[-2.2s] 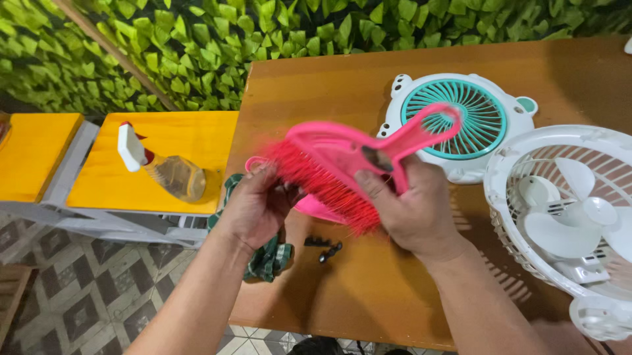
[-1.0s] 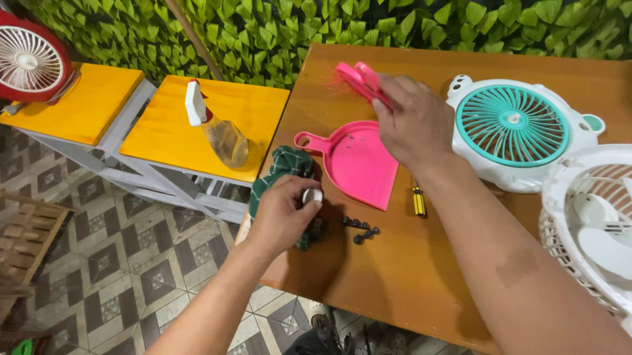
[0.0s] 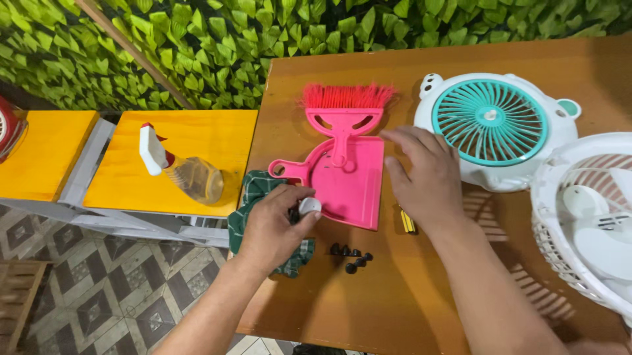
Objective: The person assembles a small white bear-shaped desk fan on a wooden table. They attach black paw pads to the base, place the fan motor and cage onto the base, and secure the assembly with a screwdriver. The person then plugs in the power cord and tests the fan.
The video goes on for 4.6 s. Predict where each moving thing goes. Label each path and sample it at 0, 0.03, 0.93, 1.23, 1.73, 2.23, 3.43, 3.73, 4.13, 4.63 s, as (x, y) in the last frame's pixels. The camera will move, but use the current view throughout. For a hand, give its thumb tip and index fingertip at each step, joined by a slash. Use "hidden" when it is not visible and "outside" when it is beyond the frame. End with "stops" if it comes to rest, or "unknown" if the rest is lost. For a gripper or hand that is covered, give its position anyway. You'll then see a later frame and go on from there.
small round white cap: (310, 207) (313, 207) (419, 246) (419, 246) (419, 246) hidden (320, 336) outside outside outside
white bear-shaped fan cover with teal grille: (491, 125) (491, 125) (491, 125) (491, 125) (482, 133) (390, 176) (278, 303) outside outside outside
left hand: (317, 215)/(311, 193) (319, 213)/(314, 192) (403, 249)/(399, 223) (367, 234)/(362, 213) (339, 213)/(336, 196) (353, 237)/(337, 186) outside/(246, 310) outside outside outside
right hand: (393, 165)/(390, 137) (407, 173)/(405, 150) (446, 175)/(471, 132) (448, 152)/(481, 118) (485, 123)/(485, 122) (399, 183)/(406, 175) outside/(324, 322) outside/(352, 352) outside outside

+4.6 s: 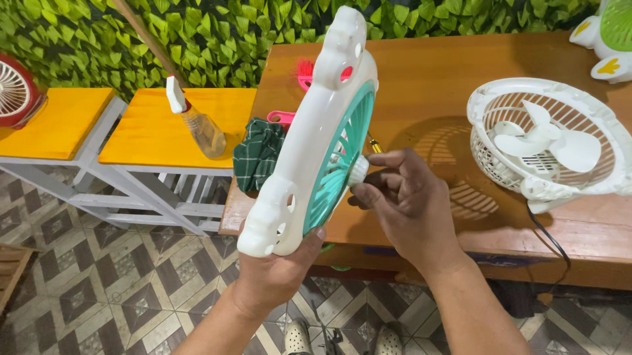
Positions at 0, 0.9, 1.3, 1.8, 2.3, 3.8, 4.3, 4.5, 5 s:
small round white cap: (358, 171) (328, 160) (335, 168) (324, 172) hidden hidden hidden hidden hidden
white bear-shaped fan cover with teal grille: (321, 148) (288, 142) (296, 145) (295, 145) (358, 136) (245, 174) (272, 160) (277, 160) (284, 153)
black paw pad strip: hidden hidden hidden hidden hidden (353, 179) (344, 185) (345, 192) (348, 208)
left hand: (320, 230)/(304, 189) (288, 218)/(260, 173) (295, 225)/(280, 185) (285, 211)/(279, 179) (319, 216)/(333, 168) (175, 201)/(207, 183) (207, 186)/(234, 171) (211, 187)/(241, 171) (221, 183)/(246, 167)
right hand: (359, 184)/(368, 165) (318, 166)/(336, 156) (324, 168)/(341, 156) (325, 151)/(343, 147) (417, 124)/(380, 110) (360, 184)/(360, 174) (348, 197)/(346, 174) (350, 205)/(349, 181) (354, 203)/(352, 194)

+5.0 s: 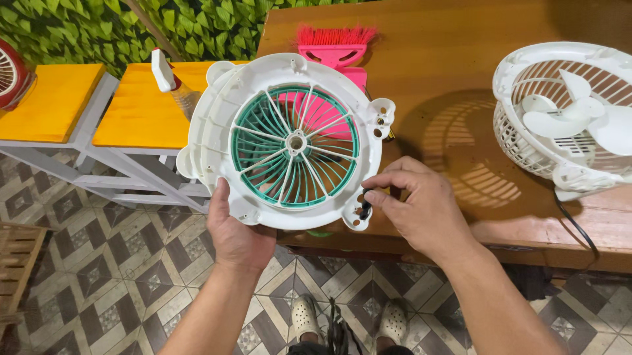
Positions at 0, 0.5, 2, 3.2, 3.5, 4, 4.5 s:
white bear-shaped fan cover with teal grille: (290, 143) (291, 136) (317, 81) (352, 77) (371, 84) (343, 79) (358, 82)
black paw pad strip: (364, 206) (364, 202) (354, 194) (332, 190) (331, 189) (327, 190) (316, 188)
left hand: (221, 180)/(248, 160) (221, 174)/(249, 150) (248, 140)/(264, 107) (330, 195)/(331, 181) (328, 196)/(331, 181) (326, 194)/(326, 173) (316, 192)/(317, 171)
right hand: (371, 199)/(368, 188) (372, 187)/(369, 174) (365, 182)/(366, 170) (348, 190)/(343, 184) (347, 191)/(346, 185) (341, 188)/(342, 185) (331, 188)/(335, 184)

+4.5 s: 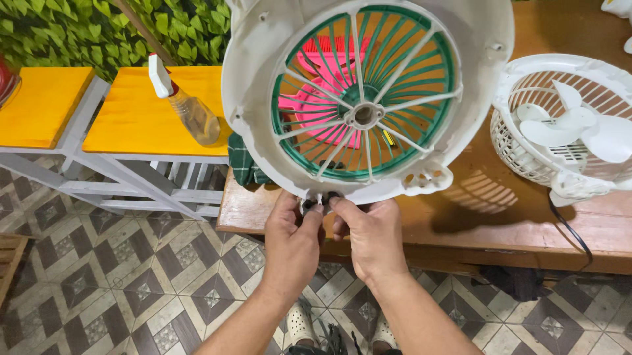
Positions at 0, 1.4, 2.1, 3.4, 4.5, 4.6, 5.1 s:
white bear-shaped fan cover with teal grille: (362, 97) (382, 144) (367, 137) (296, 141) (327, 119) stops
black paw pad strip: (320, 201) (274, 179) (262, 169) (203, 197) (248, 187) stops
black paw pad strip: (333, 165) (333, 165) (333, 165) hidden (342, 223) (337, 224) (345, 221)
left hand: (320, 205)/(321, 184) (273, 176)/(273, 160) (267, 175)/(258, 150) (248, 205)/(250, 183) (292, 192)/(291, 182) (293, 185)/(293, 175) (291, 188)/(287, 170)
right hand: (335, 201)/(338, 197) (415, 211)/(424, 182) (392, 211)/(403, 187) (350, 204)/(351, 196) (342, 231)/(353, 222) (337, 234)/(347, 226) (371, 199)/(368, 183)

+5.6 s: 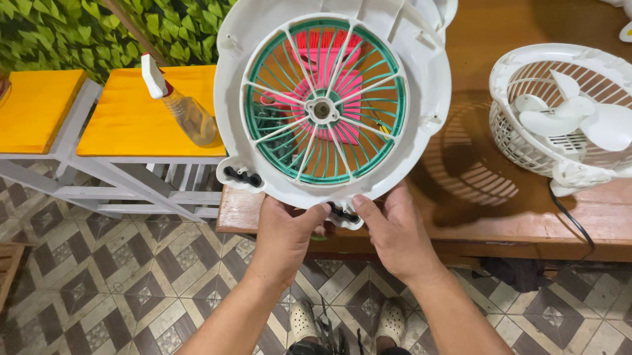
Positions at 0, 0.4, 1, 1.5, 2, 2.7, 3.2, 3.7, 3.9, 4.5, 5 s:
white bear-shaped fan cover with teal grille: (326, 101) (323, 95) (314, 89) (310, 90) (322, 88) (310, 89) (315, 96) (365, 107) (374, 115) (373, 113) (371, 122)
black paw pad strip: (243, 177) (235, 175) (229, 168) (232, 171) (236, 162) (211, 145) (209, 142) (251, 82) (252, 78) (247, 72) (265, 78)
black paw pad strip: (342, 212) (335, 204) (330, 199) (329, 198) (325, 198) (309, 202) (304, 208) (282, 191) (278, 189) (271, 184) (272, 184)
left hand: (327, 206)/(320, 187) (328, 200)/(326, 187) (320, 195)/(319, 181) (323, 195)/(312, 178) (324, 194)/(311, 171) (305, 192)/(282, 166) (298, 199)/(278, 167) (280, 184)/(289, 172) (277, 180)/(284, 168) (271, 185)/(284, 170) (268, 195)/(281, 161)
right hand: (356, 197)/(364, 166) (338, 209)/(352, 187) (334, 203)/(344, 191) (339, 205)/(337, 200) (338, 206)/(338, 203) (349, 209)/(358, 186) (398, 174)/(398, 197) (380, 179)/(373, 172) (372, 198)/(367, 182) (366, 200)/(356, 190) (356, 201)/(351, 192)

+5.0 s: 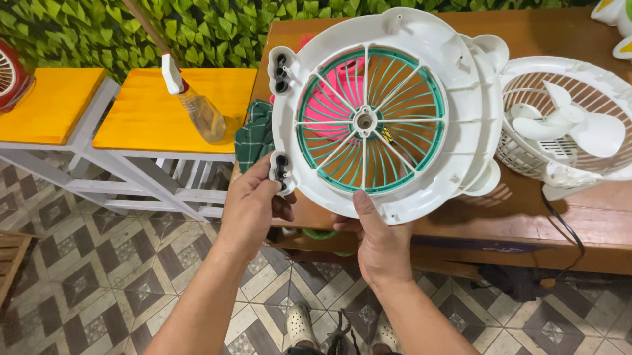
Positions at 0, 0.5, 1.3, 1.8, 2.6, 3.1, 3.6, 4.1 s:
small round white cap: hidden hidden hidden hidden hidden (499, 12) (590, 0) (625, 61)
white bear-shaped fan cover with teal grille: (377, 118) (372, 115) (428, 101) (538, 71) (594, 78) outside (578, 9) (618, 79)
black paw pad strip: (280, 73) (272, 77) (326, 81) (439, 51) (490, 71) (493, 66) outside outside
black paw pad strip: (281, 172) (279, 176) (339, 175) hidden hidden (394, 94) (503, 121) (554, 156)
left hand: (277, 183)/(290, 153) (272, 177)/(283, 157) (334, 178)/(318, 137) (479, 169)/(516, 140) (495, 129)/(506, 78) (389, 78)/(385, 62) (505, 91)/(494, 82) (563, 125)/(518, 115)
right hand: (360, 192)/(355, 184) (355, 192)/(351, 186) (421, 177)/(410, 172) (569, 151)/(523, 131) (513, 98)/(481, 72) (520, 57)/(499, 46) outside outside

